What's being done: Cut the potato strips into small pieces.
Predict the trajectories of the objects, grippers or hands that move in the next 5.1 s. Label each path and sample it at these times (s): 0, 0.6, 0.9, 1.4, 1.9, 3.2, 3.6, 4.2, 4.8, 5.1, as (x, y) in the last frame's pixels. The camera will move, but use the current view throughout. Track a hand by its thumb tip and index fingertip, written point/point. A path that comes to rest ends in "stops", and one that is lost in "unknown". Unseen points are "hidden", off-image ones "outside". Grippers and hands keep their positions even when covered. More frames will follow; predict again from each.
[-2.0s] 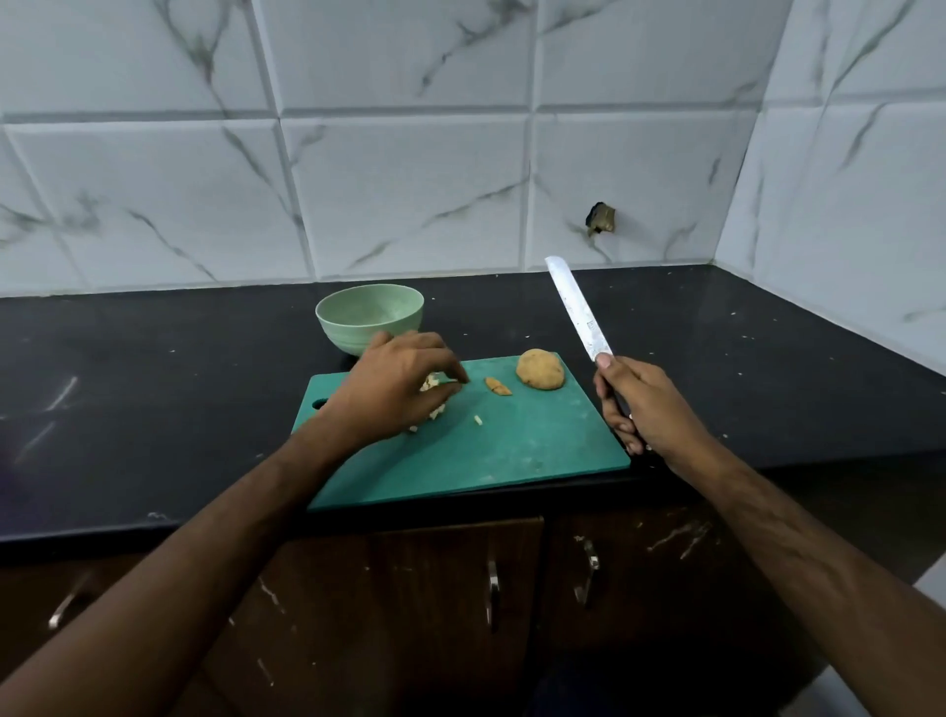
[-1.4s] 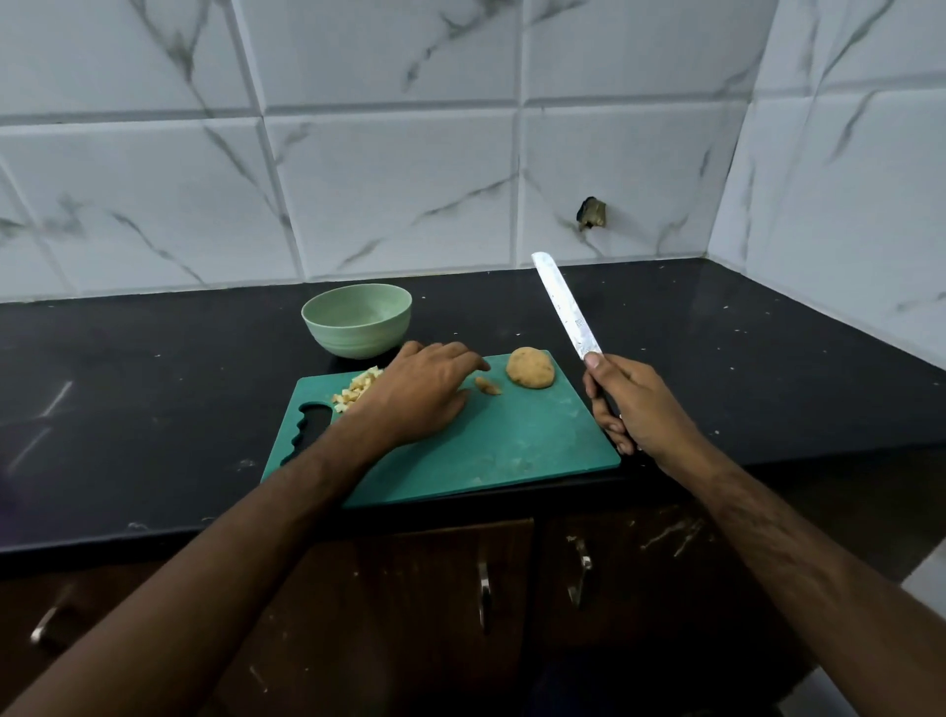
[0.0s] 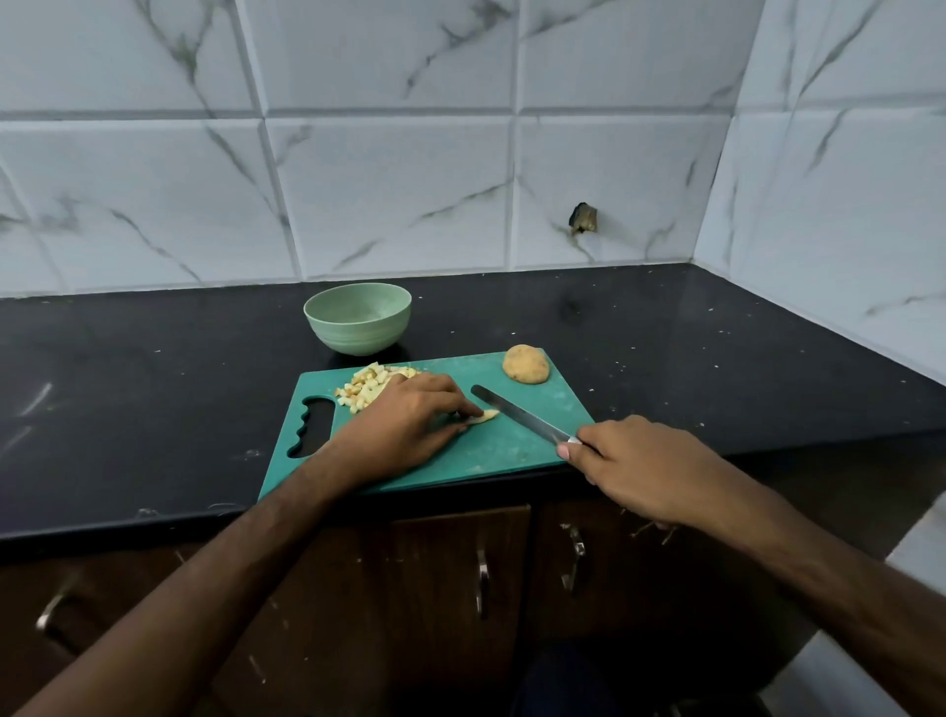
table knife with dark handle: (550, 433) (551, 446) (540, 440) (538, 450) (532, 425) (519, 454) (521, 448) (542, 469) (597, 428) (601, 334)
small potato strip: (482, 417) (481, 421) (481, 421) (476, 422) (482, 418) (482, 414) (484, 414) (482, 413) (477, 412) (455, 413)
left hand: (470, 422)/(478, 413) (474, 427)/(484, 414) (471, 428)/(481, 414) (470, 428)/(480, 414) (469, 430)/(475, 422) (472, 428)/(471, 426) (471, 426)/(461, 424) (457, 417)/(442, 416) (471, 425)/(478, 422) (460, 415)/(470, 402)
right hand: (554, 440)/(588, 471) (551, 458)/(586, 487) (546, 445)/(577, 465) (542, 456)/(573, 480) (538, 432)/(565, 460) (518, 459)/(546, 483) (521, 449)/(549, 474) (548, 479)/(594, 510) (620, 430)/(639, 420) (612, 361)/(622, 392)

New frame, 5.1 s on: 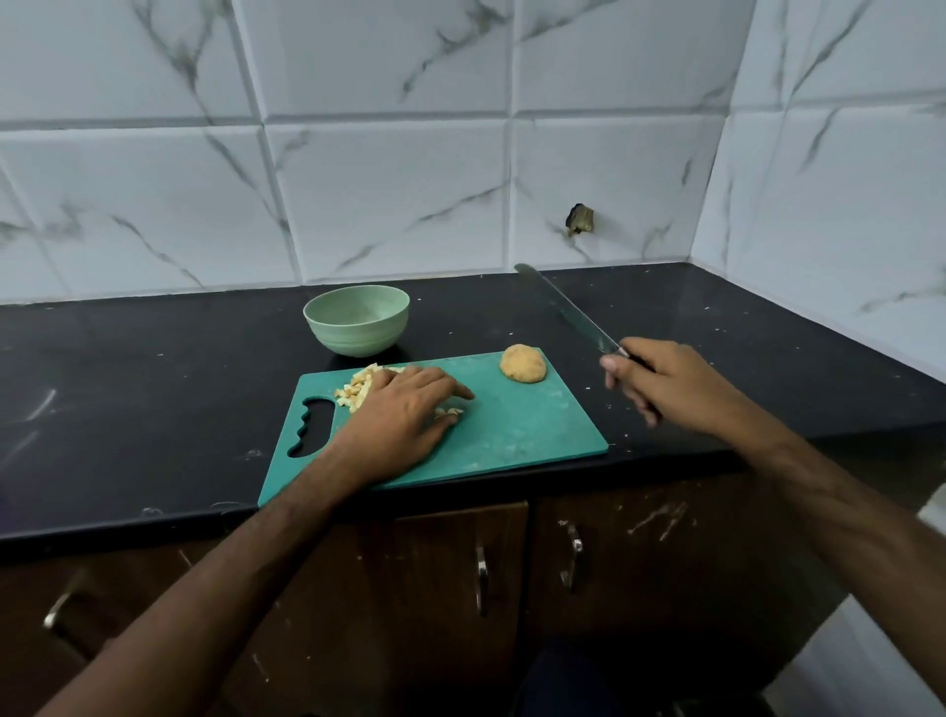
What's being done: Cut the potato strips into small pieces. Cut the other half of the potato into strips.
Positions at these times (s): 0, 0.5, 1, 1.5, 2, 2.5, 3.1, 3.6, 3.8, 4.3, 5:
table knife with dark handle: (594, 331) (582, 326) (575, 329) (579, 327) (570, 338) (536, 418) (537, 417) (533, 415) (533, 416) (530, 416) (524, 428)
small potato strip: (452, 411) (426, 397) hidden hidden hidden hidden hidden hidden hidden hidden hidden
potato half: (523, 364) (523, 364) (523, 364) (525, 366) (488, 418) stops
left hand: (457, 413)/(467, 399) (421, 387)/(419, 378) (440, 368)/(453, 348) (526, 378)/(533, 345) (491, 430)/(496, 396) (492, 433)/(498, 391) (492, 437)/(493, 392) (492, 436)/(497, 379) (493, 435)/(500, 379) (491, 436)/(502, 376) (493, 437)/(503, 387)
right hand: (605, 358)/(616, 388) (577, 337)/(569, 367) (572, 338)/(564, 370) (577, 337)/(568, 370) (570, 338)/(565, 376) (537, 423)/(570, 456) (530, 429)/(576, 452) (527, 418)/(567, 443) (528, 423)/(568, 452) (525, 420)/(564, 441) (518, 434)/(558, 459)

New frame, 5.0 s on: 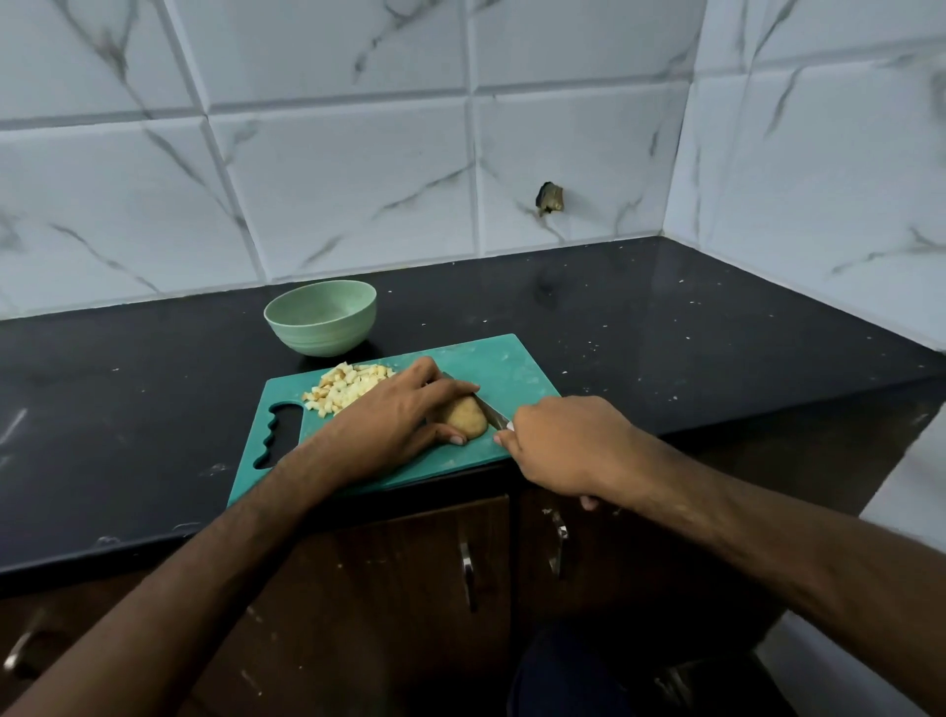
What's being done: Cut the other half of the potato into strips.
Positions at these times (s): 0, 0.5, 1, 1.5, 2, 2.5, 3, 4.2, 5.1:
table knife with dark handle: (498, 420) (529, 413) (530, 404) (531, 398) (504, 399) (495, 397) (487, 410) (506, 404) (486, 396)
left hand: (468, 432)/(477, 378) (467, 427)/(477, 369) (469, 422)/(493, 373) (464, 430)/(459, 389) (461, 427)/(455, 385) (459, 428)/(462, 361) (462, 426)/(460, 369) (460, 429)/(445, 386) (459, 431)/(447, 387)
right hand: (493, 426)/(535, 450) (532, 416)/(571, 433) (551, 408)/(560, 403) (529, 398)/(564, 424) (503, 403)/(538, 426) (493, 401)/(531, 418) (484, 418)/(525, 437) (506, 411)/(541, 435) (486, 399)/(532, 419)

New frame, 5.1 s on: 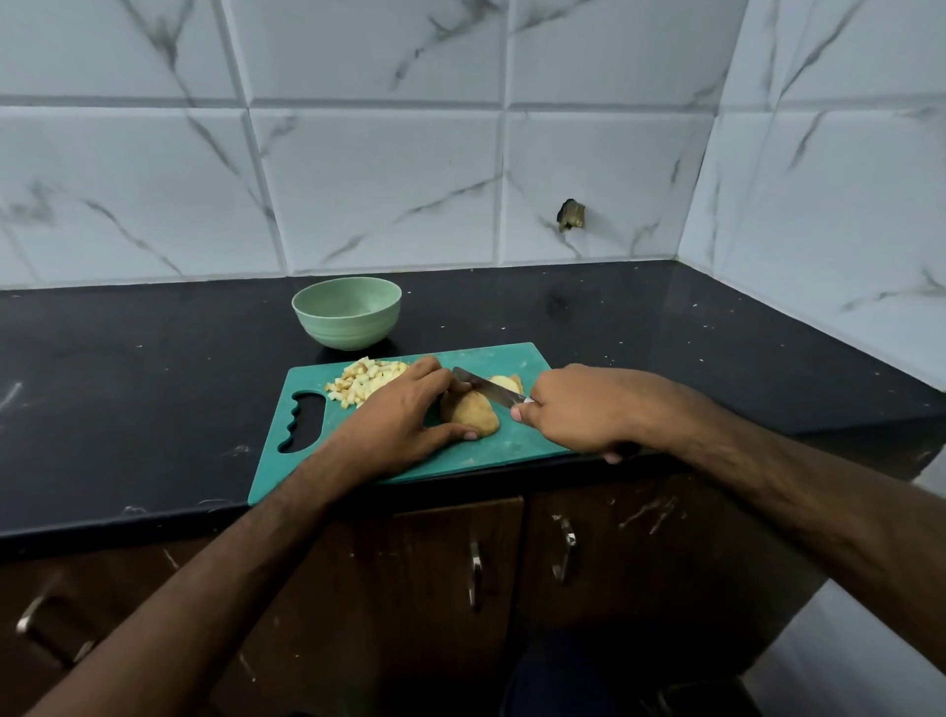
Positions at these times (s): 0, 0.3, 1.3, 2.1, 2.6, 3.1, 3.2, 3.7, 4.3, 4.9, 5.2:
table knife with dark handle: (511, 399) (496, 398) (551, 401) (511, 399) (509, 432) (545, 407) (542, 396) (520, 415) (513, 439) (519, 409) (512, 418)
left hand: (480, 431)/(470, 388) (478, 432)/(470, 390) (482, 432)/(462, 390) (480, 432)/(462, 390) (479, 433)/(459, 392) (476, 432)/(458, 393) (474, 431)/(456, 396) (475, 430)/(456, 395) (475, 428)/(454, 397) stops
right hand: (511, 402)/(554, 425) (492, 404)/(528, 418) (558, 404)/(583, 428) (513, 407)/(549, 419) (505, 439)/(535, 460) (545, 413)/(577, 441) (540, 405)/(571, 432) (517, 422)/(550, 438) (511, 447)/(541, 473) (521, 415)/(554, 440) (509, 426)/(546, 446)

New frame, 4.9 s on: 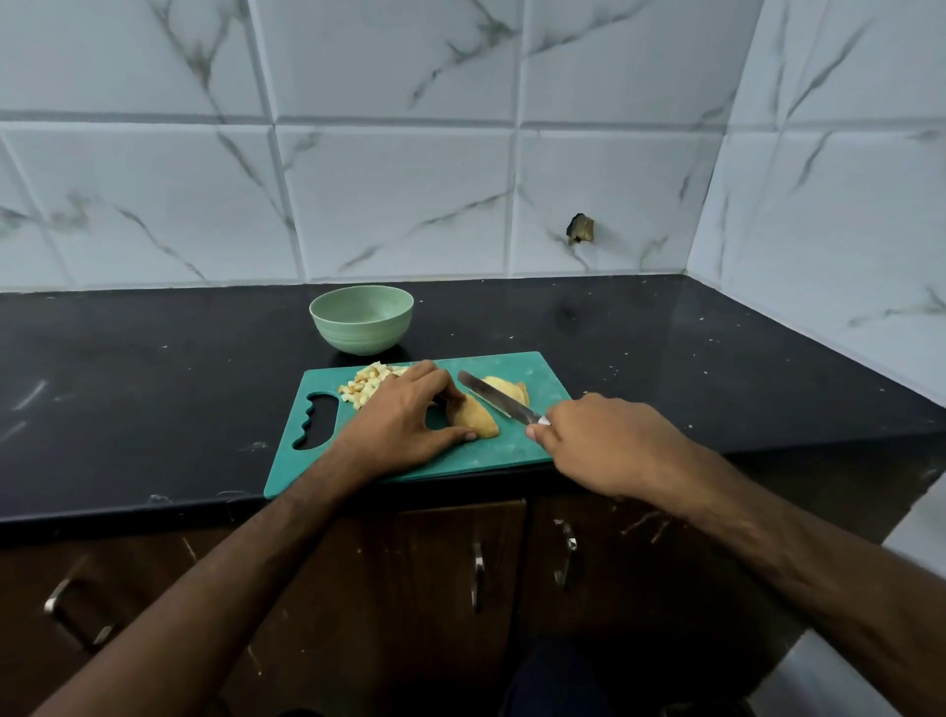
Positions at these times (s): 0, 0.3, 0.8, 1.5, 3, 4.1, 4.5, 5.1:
table knife with dark handle: (523, 414) (516, 422) (501, 420) (551, 409) (511, 447) (516, 438) (507, 426) (524, 460)
left hand: (479, 434)/(457, 405) (480, 433)/(456, 404) (476, 432)/(458, 404) (479, 433)/(455, 411) (475, 432)/(453, 412) (474, 435)/(447, 413) (471, 432)/(448, 417) (469, 429)/(444, 420)
right hand: (524, 419)/(556, 444) (513, 430)/(548, 450) (498, 432)/(523, 447) (552, 417)/(583, 443) (507, 458)/(537, 478) (514, 446)/(544, 463) (505, 432)/(542, 453) (521, 471)/(553, 492)

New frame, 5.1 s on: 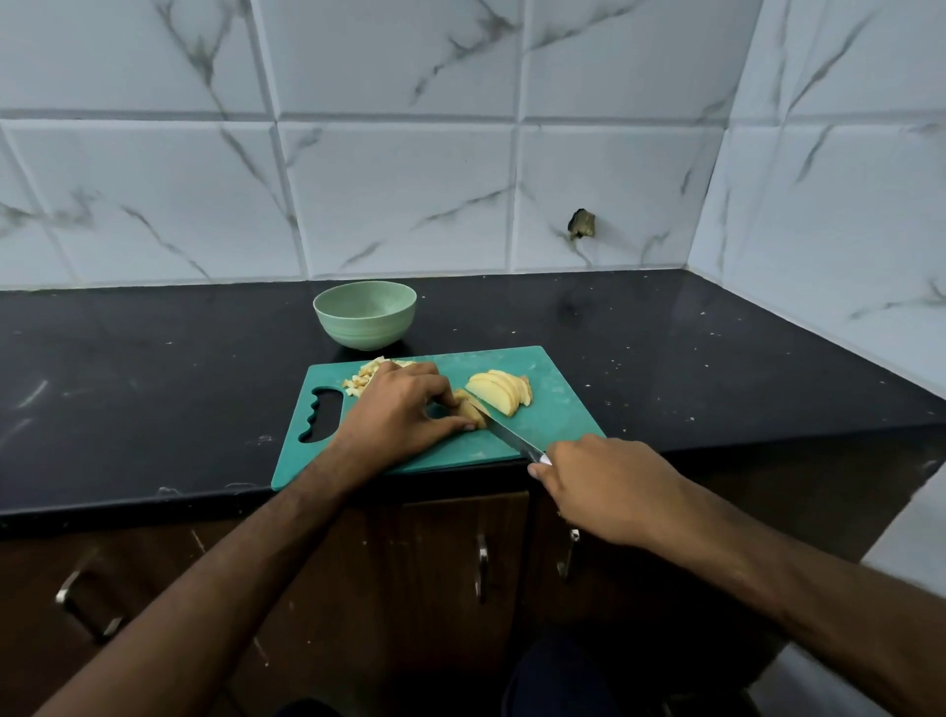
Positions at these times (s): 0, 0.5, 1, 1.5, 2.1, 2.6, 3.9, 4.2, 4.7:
table knife with dark handle: (529, 451) (533, 420) (522, 432) (526, 423) (524, 431) (523, 443) (531, 416) (530, 429) (531, 429)
left hand: (474, 422)/(449, 413) (474, 421)/(453, 411) (474, 422)/(457, 413) (472, 417)/(460, 399) (462, 411)/(459, 403) (466, 413)/(469, 403) (462, 407)/(463, 395) (465, 405)/(465, 406) (468, 400)/(466, 407)
right hand: (526, 462)/(558, 483) (534, 427)/(566, 450) (517, 437)/(550, 457) (527, 430)/(554, 456) (520, 440)/(553, 469) (516, 449)/(546, 470) (529, 427)/(561, 456) (526, 438)/(562, 470) (523, 437)/(560, 470)

